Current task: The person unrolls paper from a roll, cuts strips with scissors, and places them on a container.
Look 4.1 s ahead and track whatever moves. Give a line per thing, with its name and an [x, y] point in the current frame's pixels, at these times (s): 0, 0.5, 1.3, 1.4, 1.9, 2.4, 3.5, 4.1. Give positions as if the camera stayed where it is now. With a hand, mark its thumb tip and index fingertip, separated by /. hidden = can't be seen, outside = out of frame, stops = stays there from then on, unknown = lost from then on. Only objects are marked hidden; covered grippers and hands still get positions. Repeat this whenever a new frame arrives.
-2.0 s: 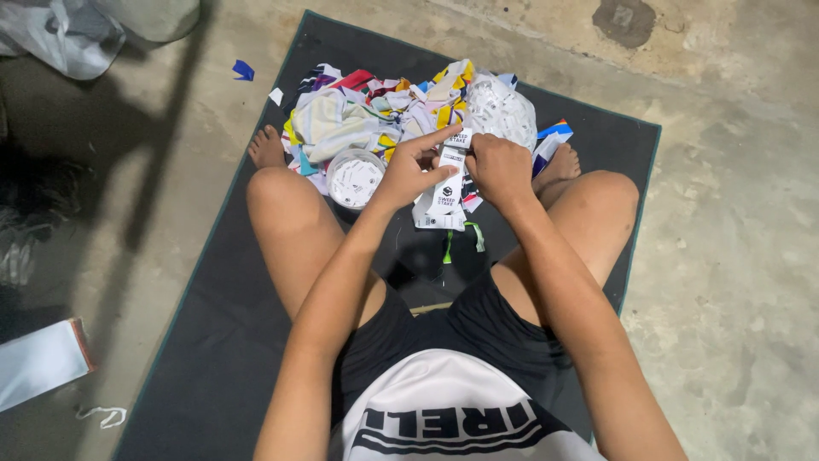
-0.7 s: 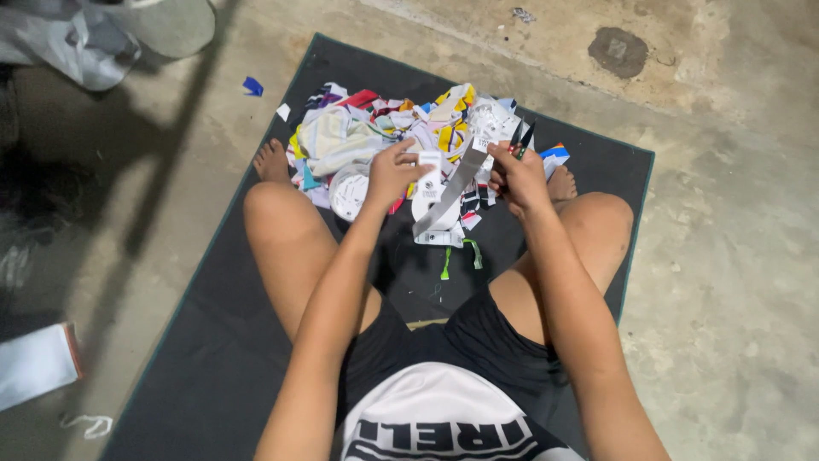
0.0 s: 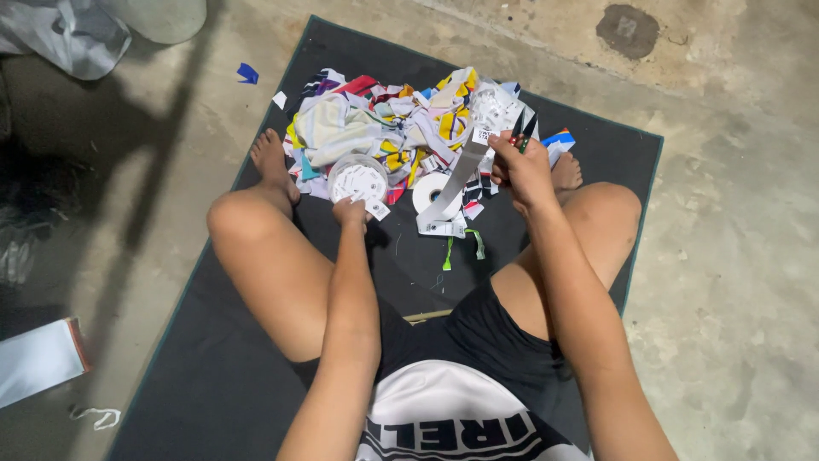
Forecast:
black and red thread snips: [522, 134] [514, 132] [491, 151] [493, 159] [508, 184] [487, 178] stops
white printed label strip on a roll: [461, 177] [457, 176] [458, 170] [461, 171] [476, 170] [460, 166] [455, 187] [464, 190]
cut white printed label: [375, 207] [364, 190] hidden hidden hidden hidden hidden hidden
left hand: [362, 197]/[351, 196] [357, 177]/[351, 188] [456, 147]/[473, 137] [454, 141]/[473, 133] [476, 140]/[480, 123] [467, 165]/[464, 131] [462, 183]/[465, 144] [473, 193]/[476, 153]
right hand: [489, 137]/[494, 141] [484, 136]/[491, 142] [467, 163]/[474, 168] [468, 172]/[476, 177] [481, 192]/[492, 195] [468, 197]/[481, 197] [490, 180]/[499, 180] [486, 182]/[491, 180]

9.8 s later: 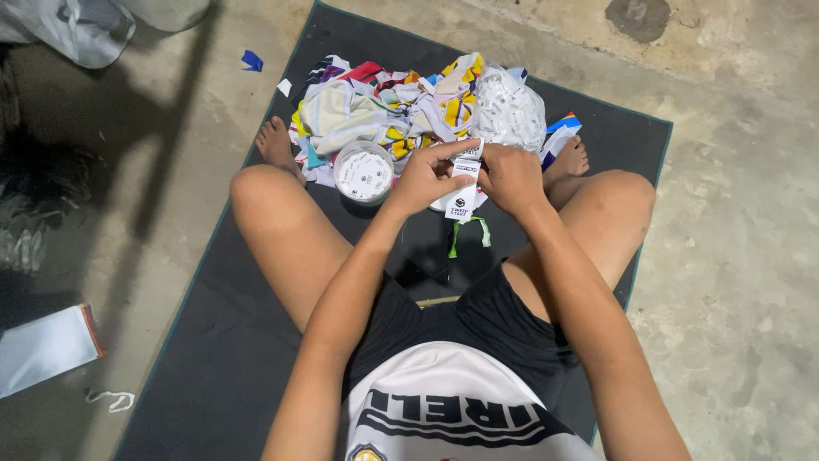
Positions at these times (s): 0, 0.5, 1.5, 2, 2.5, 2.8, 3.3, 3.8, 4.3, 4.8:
black and red thread snips: [482, 159] [483, 160] [482, 158] [487, 148] [498, 134] [496, 131] [516, 123] [527, 123] [521, 126] [519, 127]
white printed label strip on a roll: [465, 177] [465, 177] [464, 177] [456, 167] [464, 153] [465, 150] [470, 152] [481, 153] [475, 156] [474, 156]
cut white printed label: hidden hidden hidden hidden [459, 191] [456, 190] [426, 190] [364, 218] [344, 171] [360, 170]
left hand: [472, 179]/[476, 140] [473, 181]/[477, 140] [471, 177]/[473, 139] [463, 168]/[464, 126] [466, 174]/[466, 132] [464, 177]/[467, 134] [433, 177]/[423, 137] [367, 204]/[366, 200] [336, 176]/[335, 180] [361, 181]/[358, 184]
right hand: [473, 164]/[484, 168] [476, 163]/[488, 171] [477, 163]/[485, 166] [480, 151]/[492, 163] [474, 138]/[475, 147] [469, 140]/[472, 147] [485, 128]/[490, 132] [495, 126]/[500, 131] [491, 131]/[496, 134] [489, 131]/[495, 136]

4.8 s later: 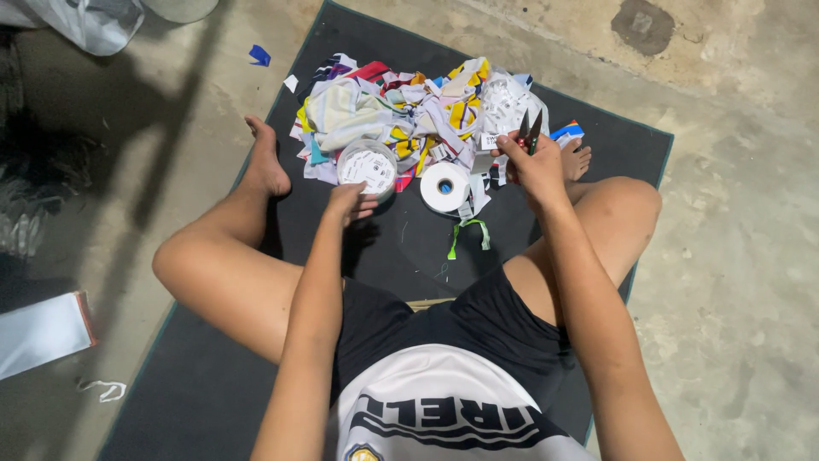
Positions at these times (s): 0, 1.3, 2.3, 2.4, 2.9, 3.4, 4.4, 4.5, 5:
black and red thread snips: [529, 133] [514, 148] [534, 143] [543, 138] [614, 133] [546, 146] [522, 142] [509, 150] [494, 152]
white printed label strip on a roll: [482, 160] [471, 169] [494, 157] [497, 156] [515, 146] [487, 173] [474, 173] [461, 175] [452, 174]
left hand: [367, 180]/[363, 184] [459, 140]/[484, 168] [468, 147]/[482, 169] [477, 153]/[481, 180] [444, 142]/[438, 176] [441, 145]/[429, 173] [499, 201]/[494, 189] [469, 186]/[451, 155] [468, 171]/[456, 184]
right hand: [499, 136]/[505, 141] [491, 156]/[487, 158] [503, 143]/[511, 141] [512, 137]/[519, 137] [586, 116]/[594, 133] [519, 164]/[549, 132] [482, 156]/[486, 135] [468, 160]/[473, 140] [463, 156]/[463, 130]

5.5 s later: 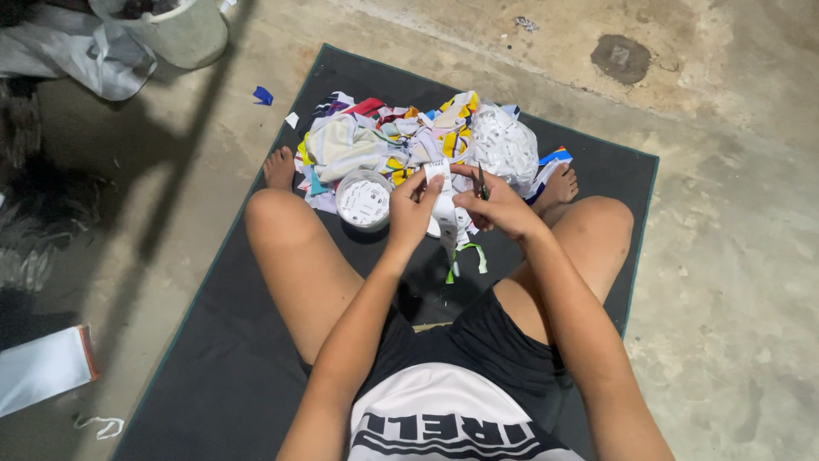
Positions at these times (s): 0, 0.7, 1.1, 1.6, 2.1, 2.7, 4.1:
black and red thread snips: [480, 184] [554, 129] [594, 94] [517, 144] [490, 163] [482, 178] [469, 186]
white printed label strip on a roll: [442, 199] [489, 172] [504, 167] [447, 196] [446, 203] stops
left hand: [440, 177]/[439, 170] [473, 213]/[475, 216] [470, 230]/[475, 227] [446, 201]/[440, 169] [449, 196]/[441, 156] [449, 205]/[445, 161] [454, 205]/[451, 162]
right hand: [454, 199]/[450, 169] [515, 134]/[526, 117] [554, 99]/[567, 88] [510, 158]/[508, 149] [490, 175]/[483, 162] [479, 190]/[489, 184] [466, 189]/[476, 186]

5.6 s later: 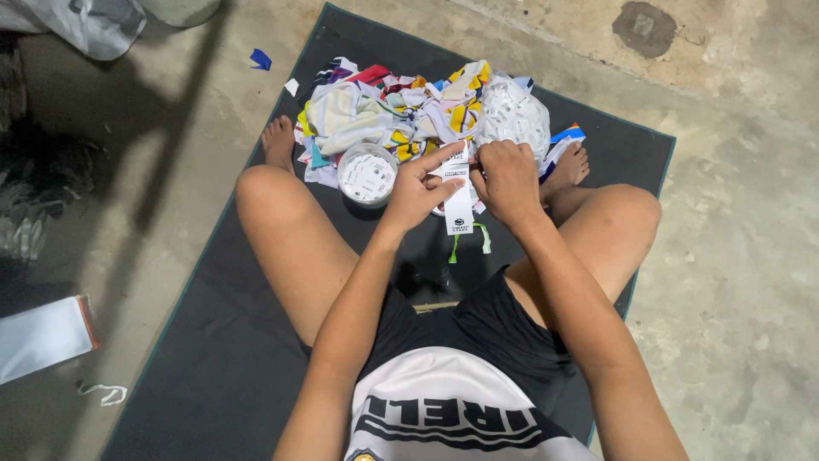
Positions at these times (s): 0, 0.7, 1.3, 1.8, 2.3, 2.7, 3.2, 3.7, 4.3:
black and red thread snips: [475, 163] [474, 163] [474, 163] [475, 164] [475, 163] [475, 162] [475, 163] [490, 152] [484, 156]
right hand: [471, 164]/[482, 163] [471, 166]/[480, 164] [471, 166]/[480, 165] [471, 167]/[478, 165] [471, 171]/[477, 166] [469, 169]/[477, 166] [469, 167]/[478, 168] [472, 160]/[480, 152] [458, 171]/[458, 166]

